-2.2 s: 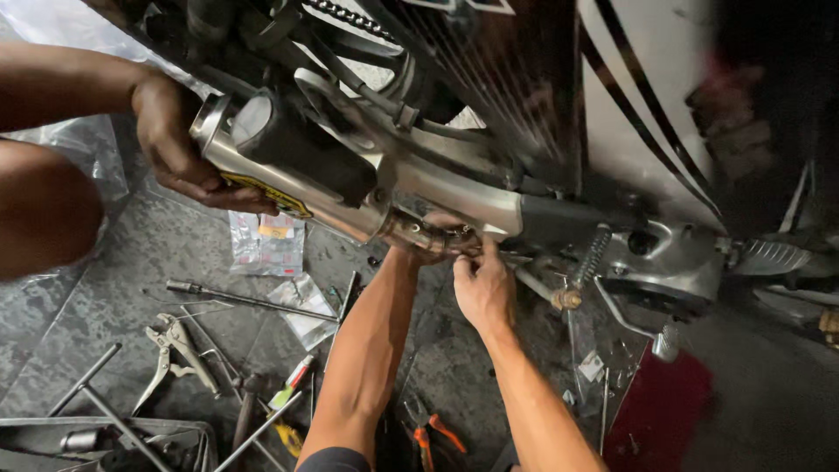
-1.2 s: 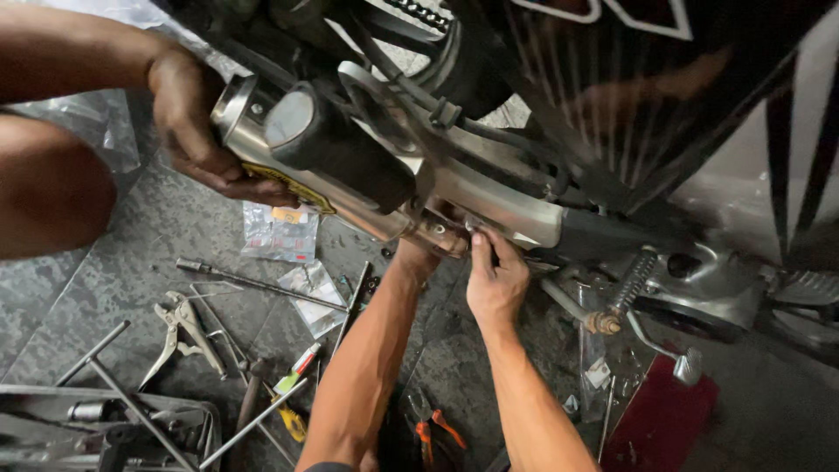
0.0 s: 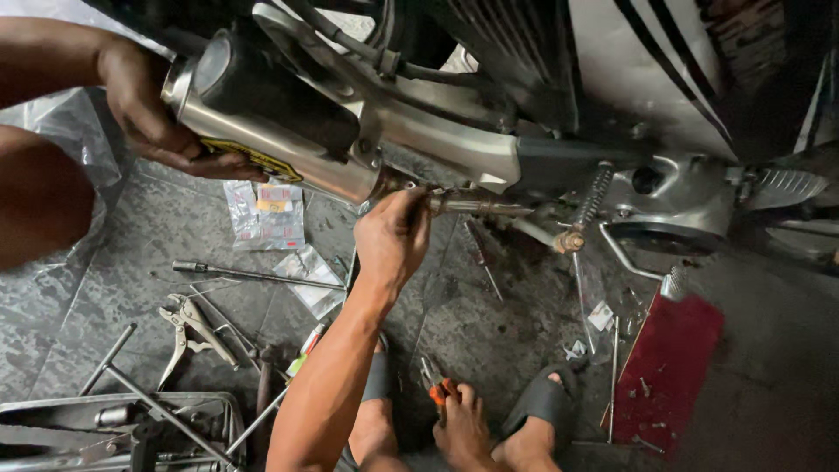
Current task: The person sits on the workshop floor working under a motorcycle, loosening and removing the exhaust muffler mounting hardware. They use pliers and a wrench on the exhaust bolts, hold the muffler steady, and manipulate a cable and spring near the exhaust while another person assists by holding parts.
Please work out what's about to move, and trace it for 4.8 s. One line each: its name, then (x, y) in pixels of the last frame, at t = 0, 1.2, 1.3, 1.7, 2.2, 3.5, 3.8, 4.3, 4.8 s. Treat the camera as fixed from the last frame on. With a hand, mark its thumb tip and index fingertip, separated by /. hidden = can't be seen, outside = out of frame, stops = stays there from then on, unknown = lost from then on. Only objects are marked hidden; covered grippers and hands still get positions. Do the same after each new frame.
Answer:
orange-handled pliers: (438, 387) (453, 251) (451, 250) (449, 234) (446, 232) (463, 248) (465, 246) (464, 251) (454, 234)
left hand: (425, 205)/(423, 191) (423, 205)/(420, 195) (423, 206)/(420, 195) (469, 225)/(475, 238) (467, 228)/(469, 237) (435, 221)/(428, 202) (426, 220)/(425, 208) (425, 224)/(427, 195) (477, 239)/(480, 239)
right hand: (442, 420)/(448, 401) (457, 292)/(444, 262) (451, 293)/(441, 271) (450, 293)/(450, 280) (445, 295)/(445, 286) (467, 300)/(460, 285) (495, 247)/(457, 266) (458, 283)/(449, 281) (453, 293)/(453, 290)

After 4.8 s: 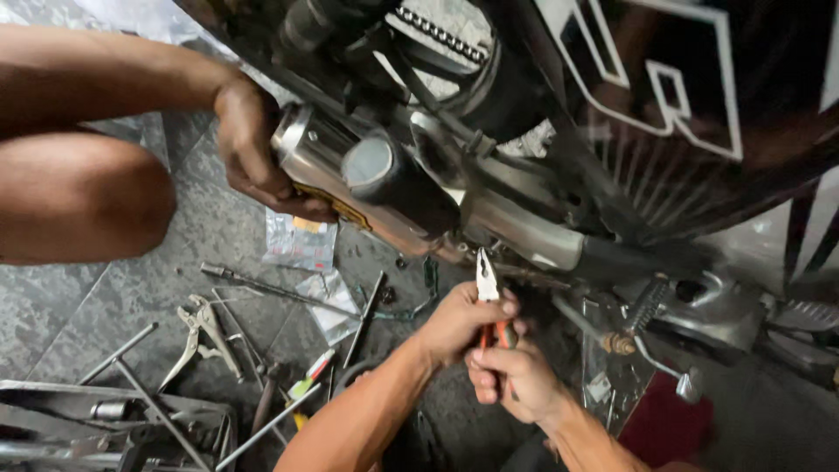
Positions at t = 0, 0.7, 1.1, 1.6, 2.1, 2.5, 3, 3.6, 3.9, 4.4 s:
orange-handled pliers: (490, 299) (473, 289) (476, 289) (473, 284) (436, 339) (444, 439) (436, 446) (427, 455) (422, 460) (422, 460)
left hand: (512, 308)/(514, 308) (511, 304)/(506, 313) (508, 300)/(506, 309) (504, 299)/(503, 306) (436, 311)/(445, 310) (363, 349)/(375, 350) (441, 213)/(455, 192) (485, 207)/(493, 189) (486, 219)/(495, 210) (328, 300)/(332, 306)
right hand: (476, 354)/(476, 349) (472, 356)/(472, 343) (471, 353)/(470, 345) (465, 349)/(468, 339) (470, 370)/(460, 351) (469, 426)/(480, 422) (610, 407)/(617, 392) outside (657, 471)/(663, 456) (431, 420)/(439, 415)

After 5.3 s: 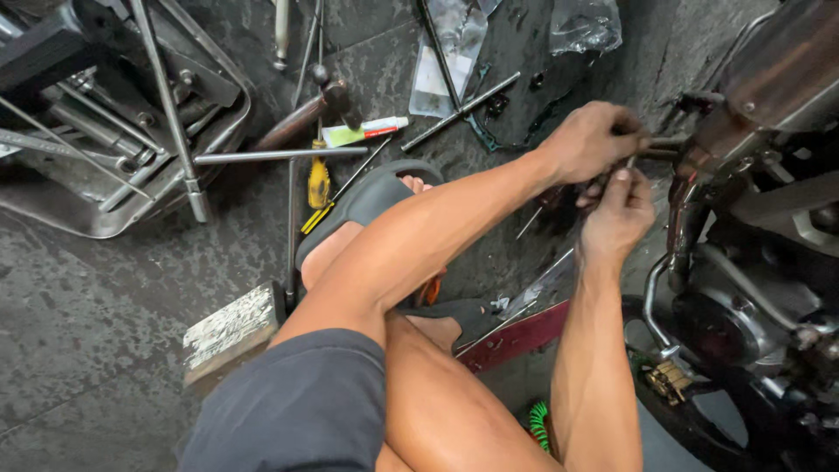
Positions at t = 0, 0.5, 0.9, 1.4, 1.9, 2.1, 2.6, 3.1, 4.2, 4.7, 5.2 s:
small metal exhaust spring: (632, 160) (647, 149) (659, 140) (676, 129) (667, 142) (667, 158) (660, 159) (670, 159) (672, 144) (653, 143) (637, 133)
left hand: (643, 143)/(642, 136) (686, 110)/(694, 91) (695, 105)/(703, 87) (680, 109)/(680, 94) (667, 131)/(667, 131) (663, 134)/(656, 134) (649, 142)/(644, 142) (662, 146)/(656, 134) (638, 115)/(639, 112) (451, 242)/(449, 241) (330, 3)/outside
right hand: (621, 171)/(611, 166) (641, 156)/(635, 145) (585, 207)/(578, 198) (598, 215)/(594, 206) (649, 194)/(644, 177) (660, 180)/(652, 165) (658, 178)/(647, 157) (663, 170)/(650, 142) (674, 157)/(664, 147) (652, 154)/(645, 144) (638, 148)/(631, 140)

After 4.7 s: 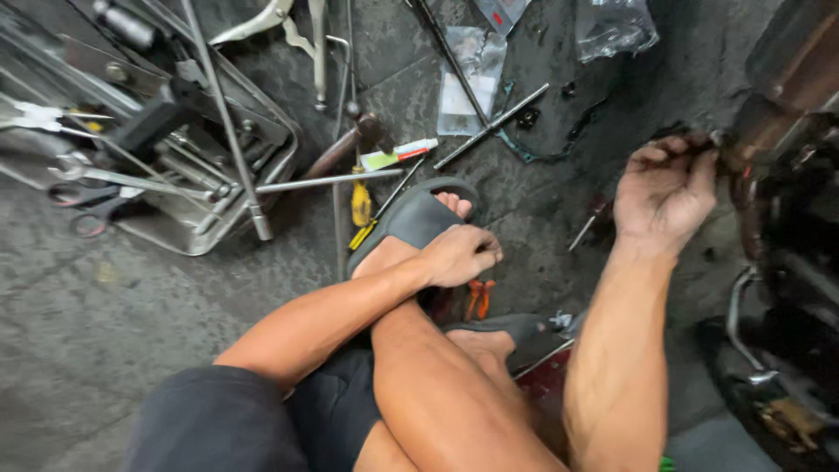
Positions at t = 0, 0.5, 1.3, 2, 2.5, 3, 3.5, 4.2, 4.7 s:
small metal exhaust spring: (717, 139) (694, 130) (691, 139) (690, 134) (692, 138) (694, 140) (693, 142) (687, 140) (684, 144)
thin looped wire cable: hidden hidden (681, 125) (648, 136) (640, 121) (649, 107) (639, 119) (614, 124) (601, 124)
left hand: (495, 257)/(495, 255) (363, 53)/(334, 30) (657, 129)/(658, 106) (620, 152)/(620, 129) (640, 112)/(635, 82) (627, 102)/(616, 98) (595, 135)/(632, 69) (575, 134)/(564, 129) (541, 119)/(524, 118)
right hand: (717, 151)/(707, 141) (698, 146)/(688, 138) (695, 154)/(686, 144) (697, 146)/(691, 128) (699, 149)/(692, 134) (694, 148)/(688, 135) (696, 152)/(683, 138) (694, 151)/(687, 137) (658, 146)/(636, 129)

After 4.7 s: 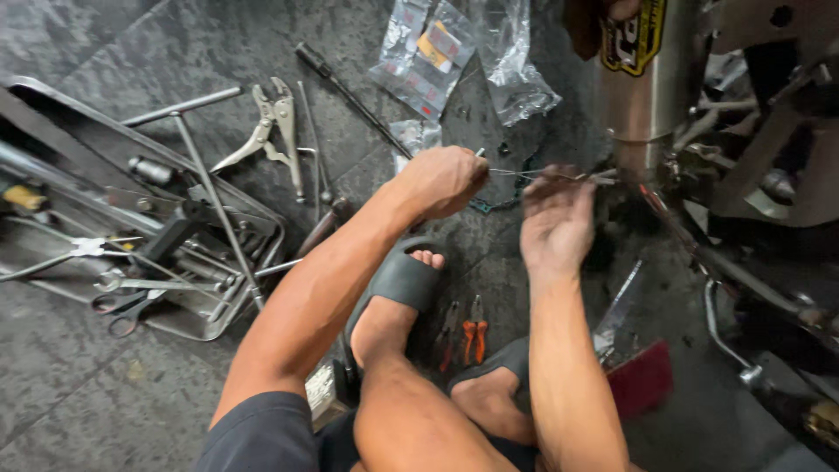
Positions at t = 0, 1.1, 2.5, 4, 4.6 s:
silver locking pliers: (273, 131) (273, 131) (387, 258) (466, 287) (468, 292)
small metal exhaust spring: (602, 177) (598, 174) (606, 187) (599, 198) (601, 199)
thin looped wire cable: (531, 173) (537, 169) (533, 196) (532, 224) (533, 228)
left hand: (481, 179)/(469, 180) (480, 180)/(476, 175) (478, 198)/(464, 197) (470, 251)/(469, 250) (476, 256)/(475, 261)
right hand: (585, 182)/(563, 171) (505, 166)/(498, 167) (379, 258)/(379, 242) (440, 314)/(451, 285) (443, 314)/(457, 283)

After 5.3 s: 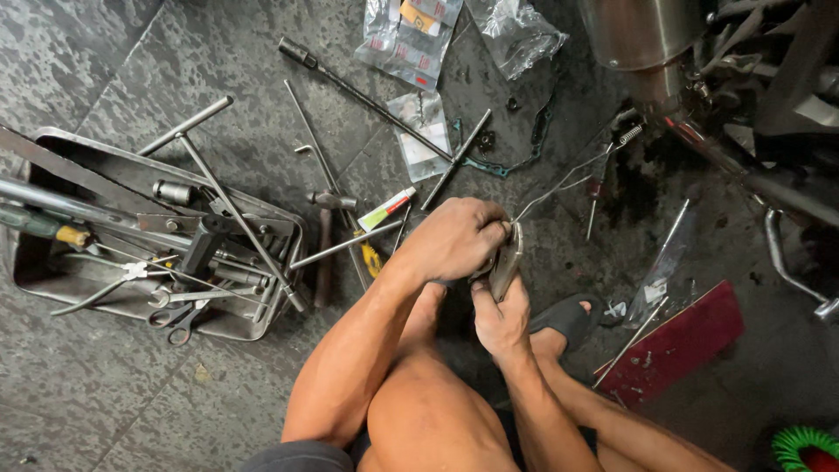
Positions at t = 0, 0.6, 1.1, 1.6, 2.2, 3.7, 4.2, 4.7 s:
silver locking pliers: (505, 261) (506, 270) (509, 275) (514, 279) (515, 280) (505, 278) (509, 281) (511, 285)
thin looped wire cable: (564, 182) (565, 190) (566, 194) (570, 199) (571, 200) (564, 194) (567, 196) (568, 201)
left hand: (503, 227)/(503, 226) (507, 246)/(497, 243) (514, 247)/(508, 242) (512, 261)/(501, 258) (510, 267)/(497, 264) (507, 255)/(497, 257) (508, 253)/(500, 257) (513, 259)/(505, 261)
right hand: (478, 284)/(488, 260) (474, 293)/(488, 271) (474, 293)/(489, 269) (477, 300)/(493, 270) (476, 296)/(486, 275) (479, 294)/(492, 266) (477, 296)/(488, 272) (481, 300)/(491, 277)

